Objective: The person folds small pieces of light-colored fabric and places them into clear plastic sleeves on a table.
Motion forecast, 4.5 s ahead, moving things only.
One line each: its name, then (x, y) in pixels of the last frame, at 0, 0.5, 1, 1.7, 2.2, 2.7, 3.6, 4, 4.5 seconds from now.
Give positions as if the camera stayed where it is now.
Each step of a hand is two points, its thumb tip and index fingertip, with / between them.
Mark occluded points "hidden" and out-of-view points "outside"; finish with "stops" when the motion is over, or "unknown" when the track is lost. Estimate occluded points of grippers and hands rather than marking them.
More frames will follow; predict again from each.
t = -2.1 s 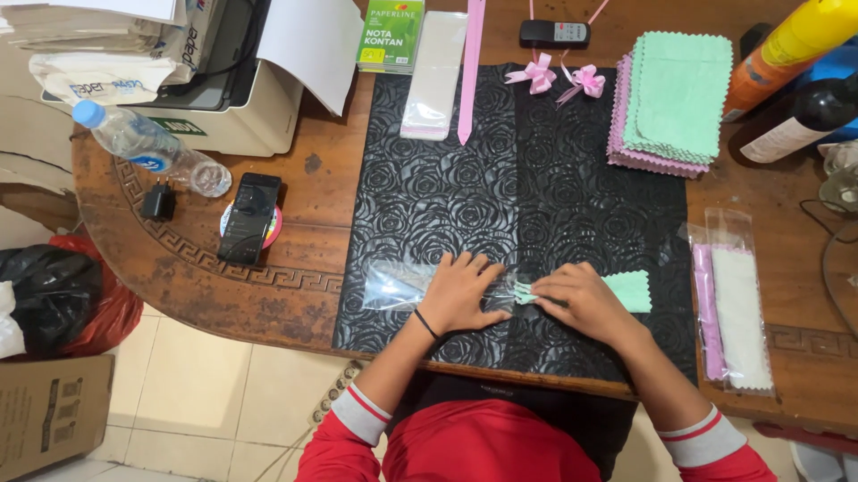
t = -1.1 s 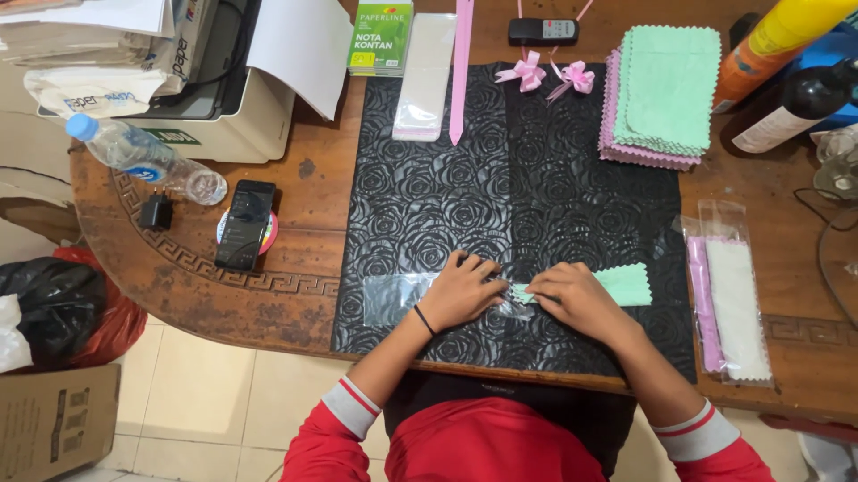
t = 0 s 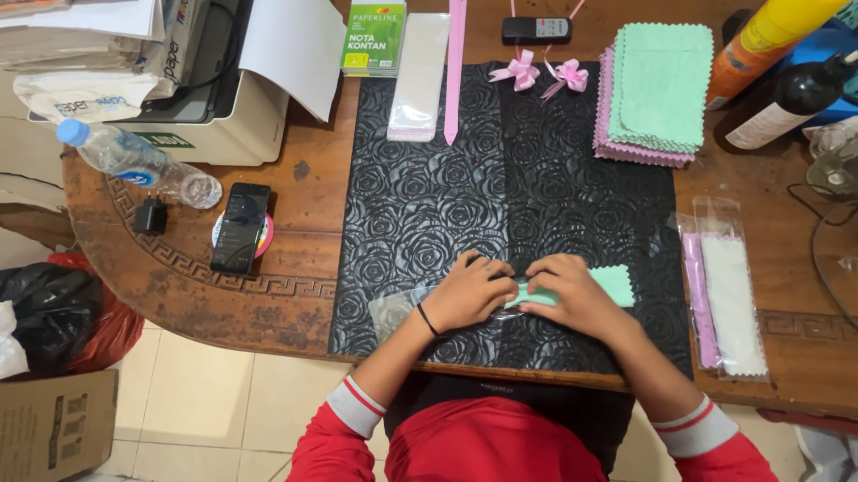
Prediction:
folded mint green cloth: (570, 291) (566, 293) (550, 296) (525, 299) (514, 302) (491, 304) (475, 297) (497, 287) (521, 288)
clear plastic sleeve: (448, 305) (451, 305) (456, 310) (458, 309) (455, 305) (456, 302) (467, 296) (494, 287) (522, 283)
left hand: (513, 298)/(507, 293) (516, 302)/(509, 296) (507, 328)/(506, 277) (497, 327)/(497, 277) (499, 329)/(495, 273) (499, 328)/(499, 278) (512, 321)/(513, 275) (543, 317)/(538, 263) (554, 289)/(520, 269)
right hand: (523, 309)/(533, 294) (531, 322)/(528, 302) (546, 307)/(545, 302) (564, 310)/(557, 303) (543, 321)/(539, 305) (530, 313)/(528, 306) (528, 314)/(526, 301) (545, 315)/(538, 310) (564, 331)/(573, 286)

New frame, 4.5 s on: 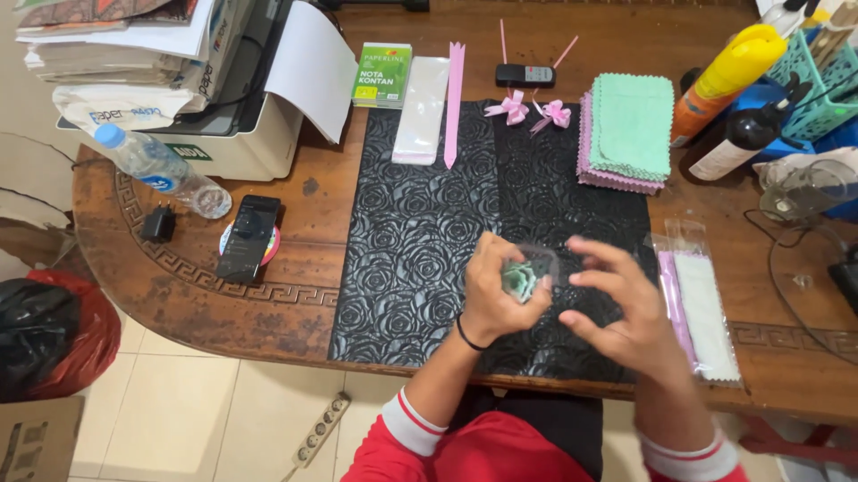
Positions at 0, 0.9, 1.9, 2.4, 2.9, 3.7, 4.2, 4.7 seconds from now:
folded mint green cloth: (519, 280) (527, 289) (542, 291) (538, 307) (534, 313) (535, 315) stops
clear plastic sleeve: (520, 276) (533, 268) (554, 273) (541, 290) (535, 301) (535, 307) stops
left hand: (549, 280)/(518, 263) (524, 301)/(507, 262) (520, 335)/(503, 318) (516, 333)/(504, 293) (526, 258)/(525, 246) (512, 266)/(514, 274) (520, 271)/(513, 254) (533, 285)/(528, 243)
right hand: (557, 318)/(565, 275) (542, 277)/(555, 249) (556, 296)/(575, 256) (553, 272)/(562, 240) (560, 256)/(563, 234) (562, 260)/(563, 276) (557, 263)/(558, 262) (551, 273)/(561, 248)

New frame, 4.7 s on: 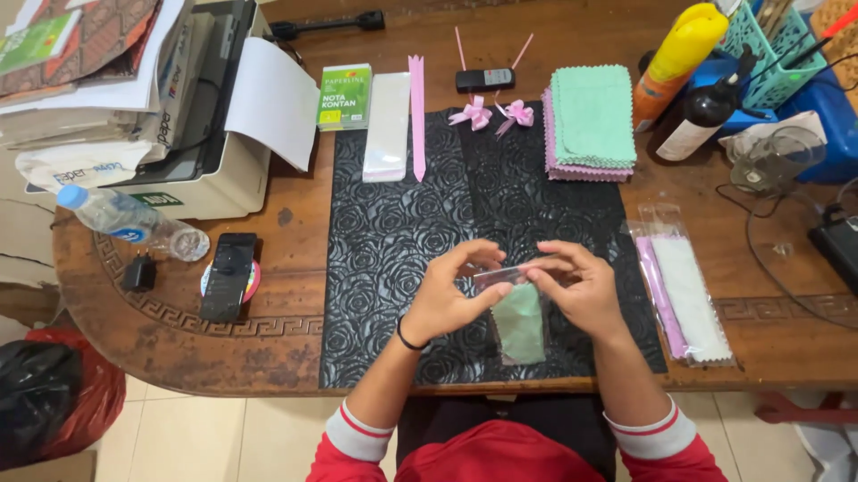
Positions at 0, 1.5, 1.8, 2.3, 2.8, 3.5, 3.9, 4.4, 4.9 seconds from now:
folded mint green cloth: (519, 324) (580, 391) (644, 382) (656, 313) (662, 308) (657, 296) (655, 297) (650, 298) (648, 294)
clear plastic sleeve: (517, 315) (579, 383) (645, 375) (652, 304) (658, 300) (653, 289) (652, 290) (648, 290) (646, 287)
left hand: (509, 289)/(498, 249) (575, 383)/(575, 385) (536, 344)/(549, 296) (483, 346)/(487, 323) (468, 349)/(469, 332) (582, 294)/(586, 283) (646, 222)/(647, 217) (647, 227)/(645, 231) (645, 219)/(644, 213)
right hand: (528, 274)/(535, 248) (561, 352)/(539, 318) (647, 333)/(642, 335) (638, 236)/(643, 242) (654, 317)/(664, 292) (643, 318)/(667, 289) (646, 320)/(664, 296) (644, 321)/(659, 296) (645, 321)/(657, 300)

